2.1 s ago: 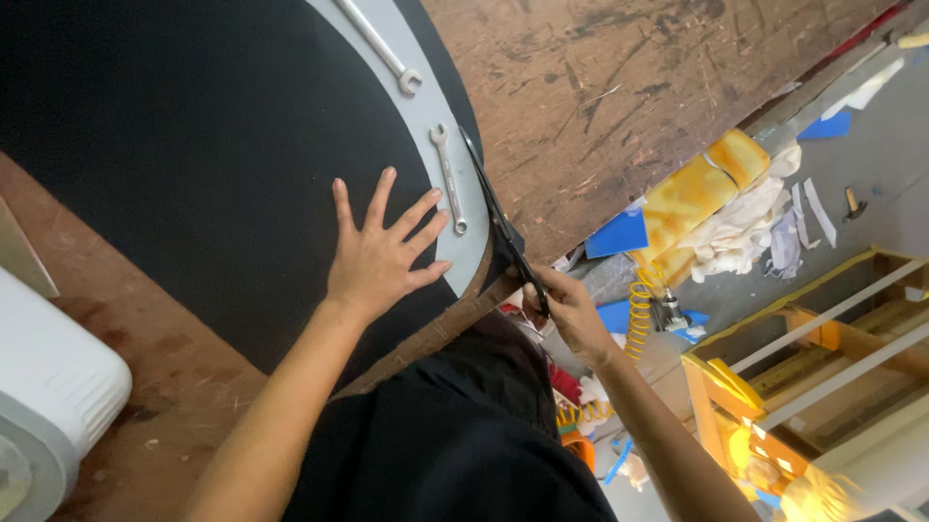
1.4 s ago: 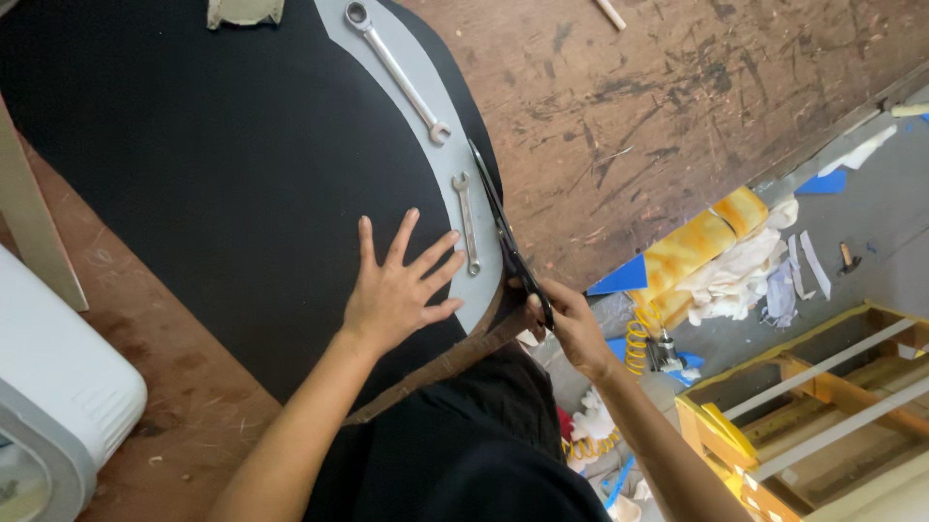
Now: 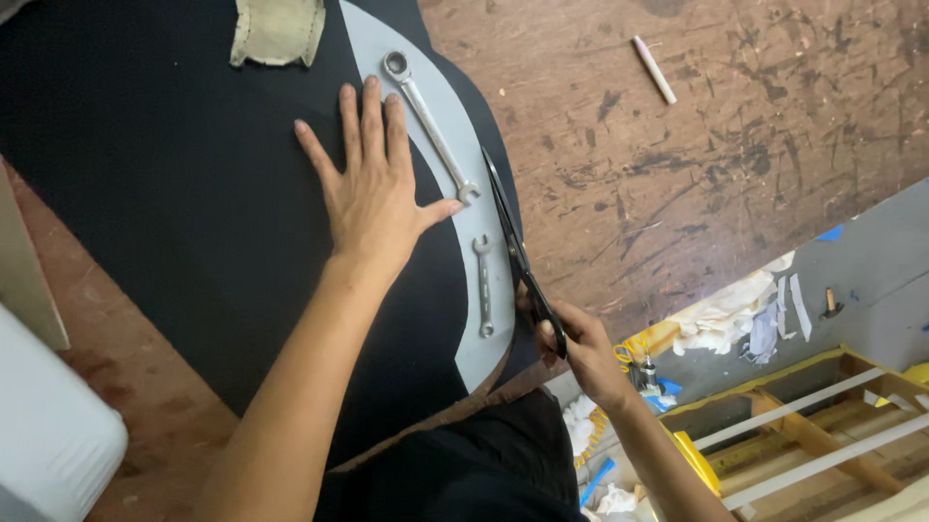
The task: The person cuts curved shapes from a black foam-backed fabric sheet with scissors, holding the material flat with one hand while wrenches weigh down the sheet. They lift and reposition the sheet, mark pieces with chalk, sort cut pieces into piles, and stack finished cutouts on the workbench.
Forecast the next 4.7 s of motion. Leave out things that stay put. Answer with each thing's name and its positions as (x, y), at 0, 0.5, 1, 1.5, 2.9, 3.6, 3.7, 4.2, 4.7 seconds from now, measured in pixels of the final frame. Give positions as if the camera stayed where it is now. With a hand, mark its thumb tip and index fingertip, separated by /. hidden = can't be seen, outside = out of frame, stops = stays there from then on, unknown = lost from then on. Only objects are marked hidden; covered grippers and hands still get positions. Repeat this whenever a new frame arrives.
black-handled tailor scissors: (518, 258) (514, 234) (507, 207) (515, 178) (500, 117) (473, 88) (477, 99) (549, 158) (567, 197)
left hand: (465, 215)/(386, 101) (464, 223)/(385, 110) (455, 228)/(376, 114) (451, 224)/(373, 114) (455, 221)/(383, 119) (454, 220)/(381, 113) (453, 222)/(380, 118) (434, 204)/(363, 127) (278, 199)/(249, 172)
right hand: (541, 323)/(523, 307) (543, 299)/(525, 282) (545, 274)/(525, 256) (562, 238)/(540, 220) (552, 157)/(535, 159) (530, 131)/(511, 134) (546, 144)/(525, 134) (575, 235)/(577, 196) (447, 41)/outside

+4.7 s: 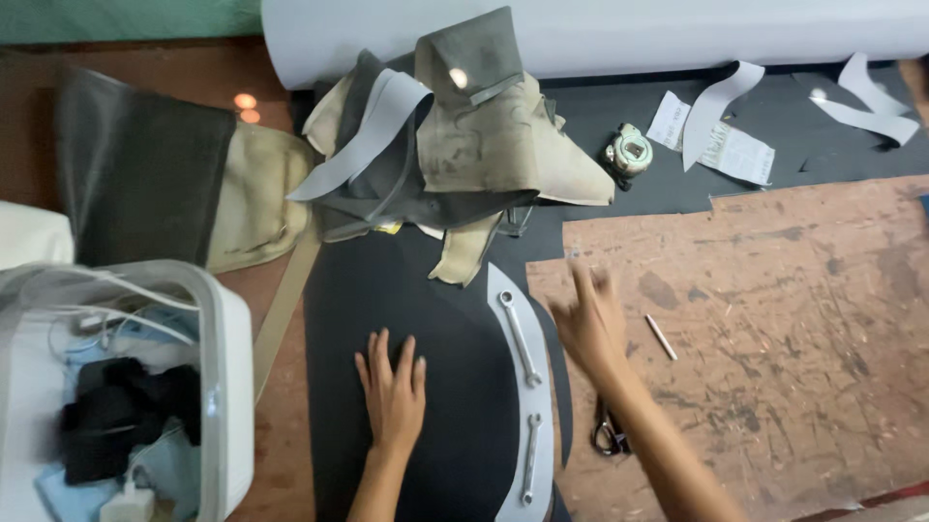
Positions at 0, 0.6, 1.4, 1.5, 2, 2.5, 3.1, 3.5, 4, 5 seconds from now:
white chalk pencil: (660, 336) (660, 336) hidden hidden hidden (672, 351) (837, 453) (879, 434) (920, 366) (769, 413)
large grey vinyl panel with beige backing: (467, 128) (487, 93) (616, 288) (614, 291) (608, 281) (537, 276) (530, 272) (549, 245) (627, 302) (708, 391)
left hand: (422, 362)/(410, 342) (423, 357)/(413, 337) (413, 350)/(409, 336) (478, 369)/(478, 348) (590, 376)/(600, 343) (506, 408)/(500, 383) (567, 268)/(542, 222) (541, 260)/(516, 222) (657, 387)/(650, 370) (723, 437)/(694, 390)
right hand: (551, 304)/(573, 263) (644, 55)/(641, 36) (711, 386)/(687, 376) (700, 383)/(674, 379) (683, 441)/(671, 412) (638, 364)/(638, 338) (797, 473)/(763, 430) (835, 456)/(798, 416) (879, 377)/(847, 368) (741, 410)/(727, 408)

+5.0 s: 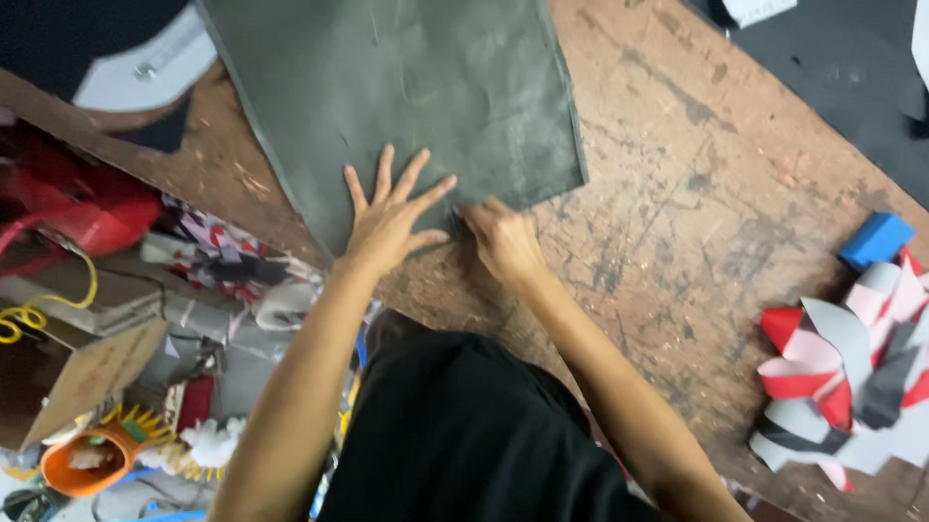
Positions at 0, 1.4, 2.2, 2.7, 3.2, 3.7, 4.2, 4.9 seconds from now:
white chalk pencil: (464, 213) (443, 196) (460, 228) (448, 234) (622, 242) (655, 192) stops
large grey vinyl panel with beige backing: (392, 80) (392, 80) (392, 80) (392, 80) (392, 80) (387, 47) (391, 55) (434, 108)
left hand: (442, 241)/(452, 180) (450, 241)/(410, 153) (447, 254)/(425, 161) (445, 256)/(424, 160) (358, 223)/(349, 192) (336, 219)/(277, 192) (366, 246)/(336, 217) (433, 259)/(403, 191)
right hand: (475, 229)/(465, 218) (455, 205)/(447, 192) (467, 234)/(462, 220) (462, 240)/(453, 231) (622, 247)/(625, 226) (641, 201)/(655, 182) (561, 160)/(582, 156) (591, 257)/(589, 256)

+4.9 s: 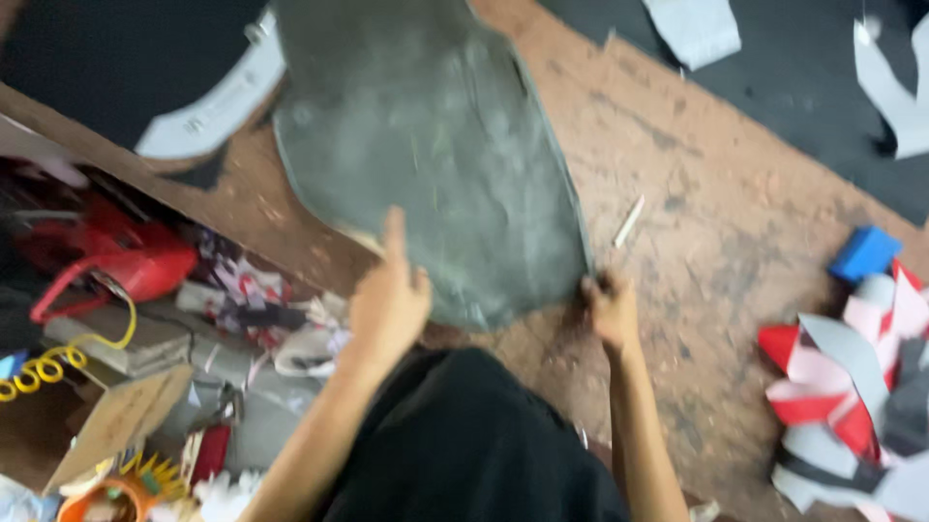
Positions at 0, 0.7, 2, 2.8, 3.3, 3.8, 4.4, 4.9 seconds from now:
large grey vinyl panel with beige backing: (421, 145) (488, 126) (481, 135) (484, 150) (519, 239) (522, 229) (525, 266) (533, 307)
left hand: (422, 276)/(396, 217) (567, 304)/(588, 275) (480, 218)/(477, 176) (488, 230)/(487, 185) (490, 173)/(488, 124) (464, 80)/(461, 40) (418, 101)/(422, 87) (386, 180)/(385, 160)
right hand: (583, 286)/(583, 285) (578, 312)/(580, 304) (568, 315)/(582, 312) (582, 324)/(582, 326) (636, 394)/(642, 392) (642, 401)/(644, 400) (659, 430)/(663, 432) (700, 439)/(726, 442)

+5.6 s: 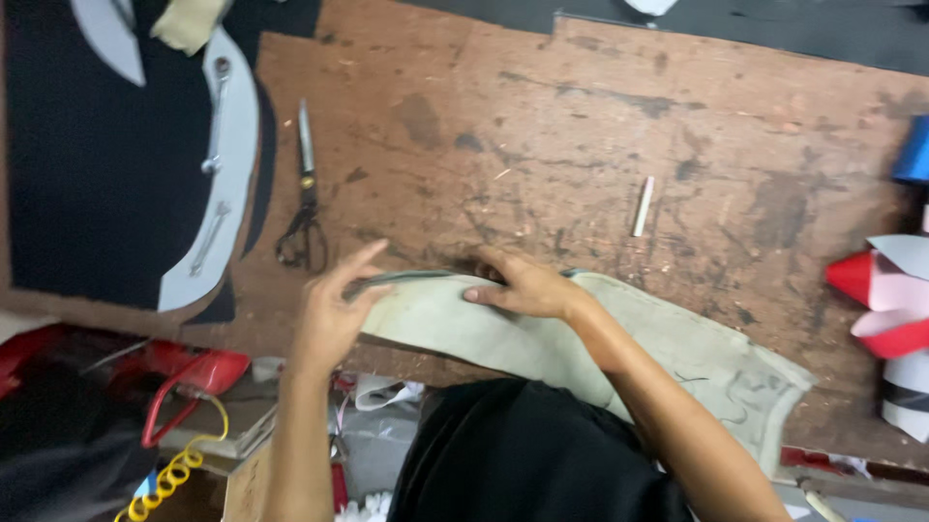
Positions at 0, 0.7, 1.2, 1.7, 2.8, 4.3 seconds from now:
large grey vinyl panel with beige backing: (573, 341) (598, 332) (600, 334) (599, 347) (576, 343) (579, 369)
left hand: (387, 290)/(379, 244) (417, 312)/(410, 271) (440, 310)/(429, 283) (418, 326)/(415, 310) (380, 317)/(378, 302) (435, 365)/(418, 324)
right hand: (466, 298)/(469, 260) (444, 310)/(439, 304) (449, 301)/(451, 295) (498, 326)/(504, 315) (572, 299)/(566, 288) (492, 314)/(495, 307)

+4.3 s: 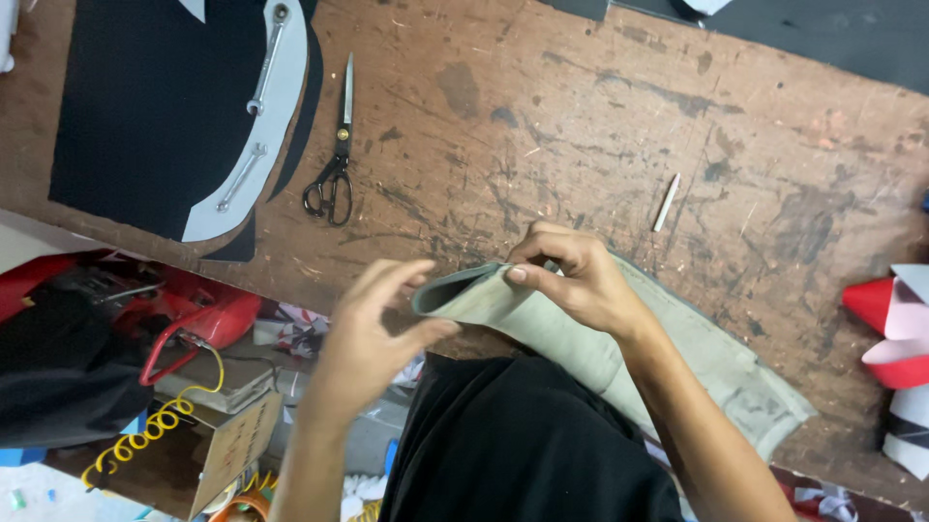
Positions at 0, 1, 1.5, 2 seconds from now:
large grey vinyl panel with beige backing: (588, 341) hidden hidden (569, 205)
left hand: (447, 312)/(436, 271) (493, 236)/(490, 227) (510, 225)/(502, 196) (518, 229)/(496, 196)

